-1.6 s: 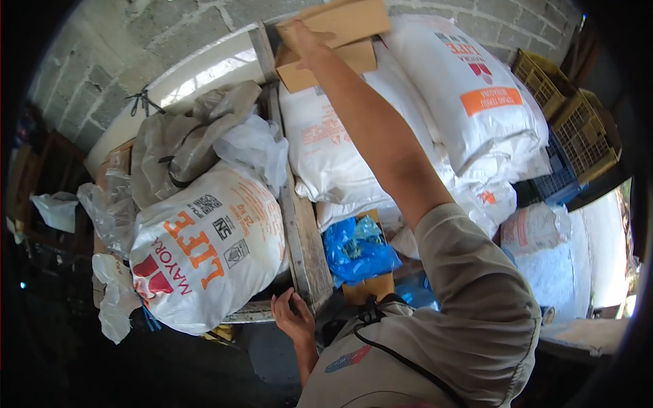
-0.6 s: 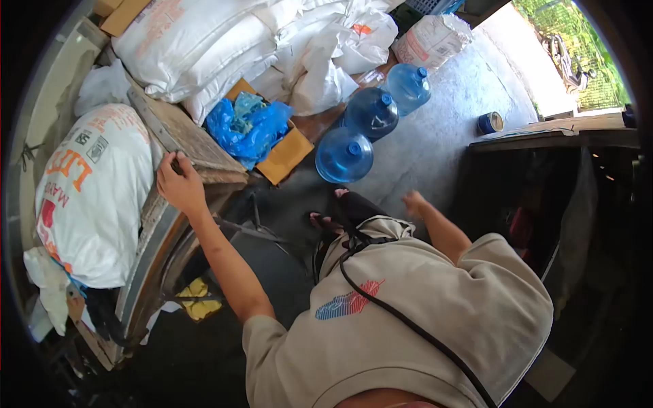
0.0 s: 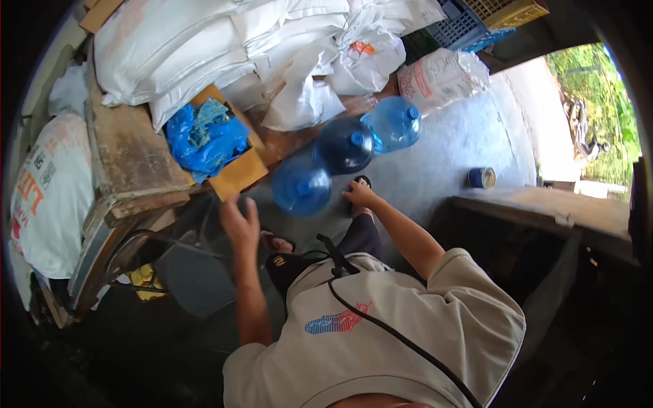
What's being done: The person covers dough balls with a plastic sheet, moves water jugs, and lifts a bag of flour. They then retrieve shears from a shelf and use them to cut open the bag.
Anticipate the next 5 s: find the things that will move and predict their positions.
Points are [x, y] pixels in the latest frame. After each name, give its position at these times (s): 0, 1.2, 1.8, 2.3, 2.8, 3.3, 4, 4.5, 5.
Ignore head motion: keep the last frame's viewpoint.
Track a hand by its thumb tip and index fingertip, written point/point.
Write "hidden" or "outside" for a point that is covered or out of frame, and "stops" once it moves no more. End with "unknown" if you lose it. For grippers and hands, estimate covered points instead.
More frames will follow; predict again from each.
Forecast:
blue water jug: [301, 185] [301, 188] [295, 205] [266, 223] [262, 210] stops
dark blue water jug: [344, 146] [344, 146] [344, 146] [344, 146] [342, 148] [348, 155] [337, 179] stops
left hand: [250, 199]/[236, 191] [305, 182]/[296, 182] [293, 223]/[287, 228] [252, 236]/[255, 237] [263, 192]/[248, 197] [350, 139]/[333, 132] [325, 177]/[318, 189] [330, 171]/[314, 182] [324, 198]/[333, 190]
right hand: [342, 192]/[349, 181] [349, 128]/[347, 117] [301, 199]/[318, 189] [259, 220]/[247, 209] [340, 145]/[341, 121] [366, 163]/[366, 137] [343, 169]/[349, 154] [365, 157]/[369, 154] [340, 167]/[341, 172]

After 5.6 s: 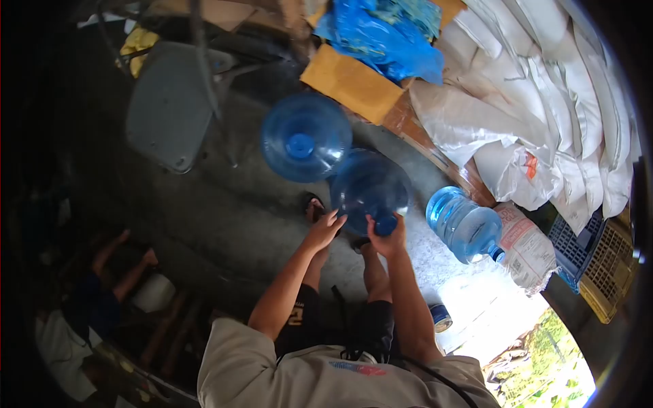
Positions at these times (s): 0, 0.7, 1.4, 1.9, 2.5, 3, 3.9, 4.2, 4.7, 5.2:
left hand: [344, 216]/[336, 207] [253, 292]/[256, 289] [567, 57]/[518, 39] unknown
right hand: [388, 214]/[380, 211] [363, 260]/[373, 238] [603, 221]/[596, 217] unknown

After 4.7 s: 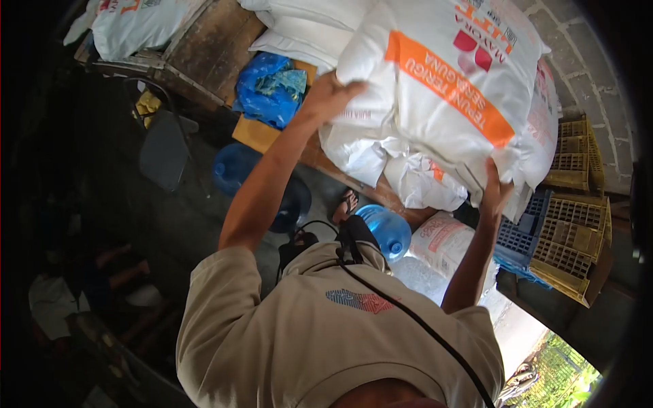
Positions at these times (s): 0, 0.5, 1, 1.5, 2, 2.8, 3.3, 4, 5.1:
white flour sack with orange stripe: [449, 76] [425, 115] [432, 145] [405, 150] [381, 226] [355, 242] [332, 236] [337, 228] [324, 241]
left hand: [364, 87]/[358, 82] [322, 150]/[329, 123] [347, 174]/[345, 159] [325, 213]/[335, 185] [306, 226]/[324, 212] [326, 295]/[327, 280] [313, 273]/[321, 273] [310, 266]/[317, 272] [314, 270]/[302, 271]
right hand: [489, 161]/[492, 156] [482, 215]/[490, 207] [466, 214]/[470, 206] [487, 232]/[493, 222] [497, 221]/[494, 210] [424, 200]/[422, 188] [370, 200]/[367, 188] [392, 244]/[389, 240] [375, 223]/[363, 185]

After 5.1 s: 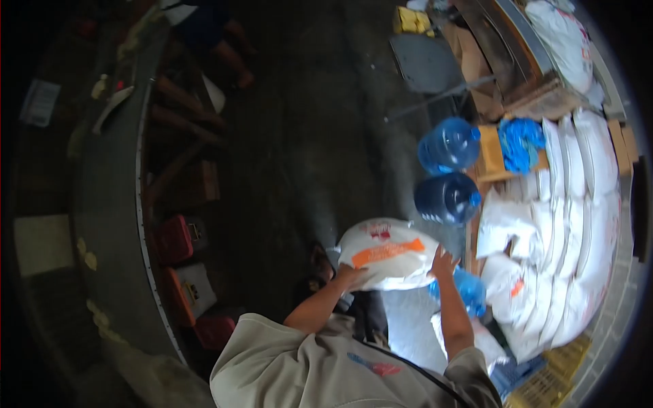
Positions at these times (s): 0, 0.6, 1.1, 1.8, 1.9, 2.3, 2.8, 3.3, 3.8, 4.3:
white flour sack with orange stripe: [388, 254] [383, 251] [355, 205] [339, 136] [338, 138] [337, 134] [338, 136] [342, 132] [345, 135] [335, 101]
left hand: [364, 268]/[349, 261] [366, 242]/[356, 248] [332, 195]/[325, 201] [303, 144]/[296, 149] [301, 144]/[296, 150] [304, 152]/[292, 142] [278, 114]/[276, 117] [356, 112]/[367, 105] [368, 134]/[374, 139] [349, 82]/[348, 86]
right hand: [428, 272]/[443, 242] [419, 265]/[421, 265] [395, 222]/[399, 224] [371, 154]/[374, 159] [373, 156]/[377, 161] [379, 145]/[396, 147] [313, 150]/[308, 150] [300, 149]/[299, 151] [303, 145]/[299, 147] [288, 88]/[281, 100]

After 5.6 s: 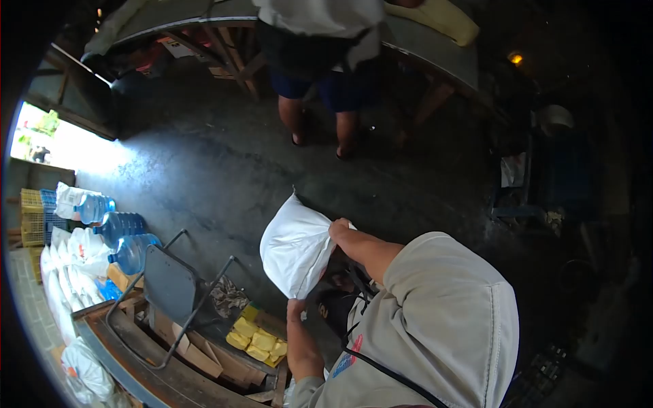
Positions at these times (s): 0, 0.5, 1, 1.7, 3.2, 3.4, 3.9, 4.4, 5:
white flour sack with orange stripe: [296, 247] [350, 273] [421, 279] [482, 272] [509, 254] [508, 255] [506, 259] [497, 266] [485, 259]
left hand: [302, 299]/[297, 299] [353, 323]/[348, 325] [421, 324]/[415, 324] [493, 281]/[487, 277] [515, 246]/[515, 243] [506, 239]/[504, 236] [501, 255]/[499, 249] [476, 336]/[472, 337] [482, 362]/[484, 361]
right hand: [335, 232]/[335, 229] [405, 270]/[400, 265] [468, 277]/[465, 272] [507, 293]/[504, 292] [524, 272]/[525, 268] [526, 271]/[527, 269] [528, 283]/[529, 280] [523, 282]/[522, 277] [504, 307]/[503, 304]

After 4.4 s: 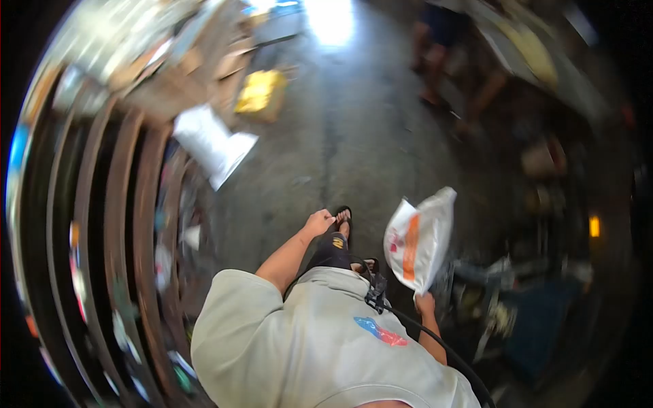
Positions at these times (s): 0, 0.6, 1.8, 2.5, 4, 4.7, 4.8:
left hand: [333, 215]/[329, 216] [282, 325]/[285, 327] [148, 329]/[151, 326] [123, 380]/[126, 380] [199, 347]/[203, 350] [214, 295]/[218, 292] [215, 291]/[219, 288]
right hand: [417, 291]/[421, 290] [374, 286]/[376, 287] [173, 267]/[176, 266] [119, 331]/[118, 328] [273, 309]/[278, 309] [315, 343]/[319, 342] [313, 345]/[317, 345]

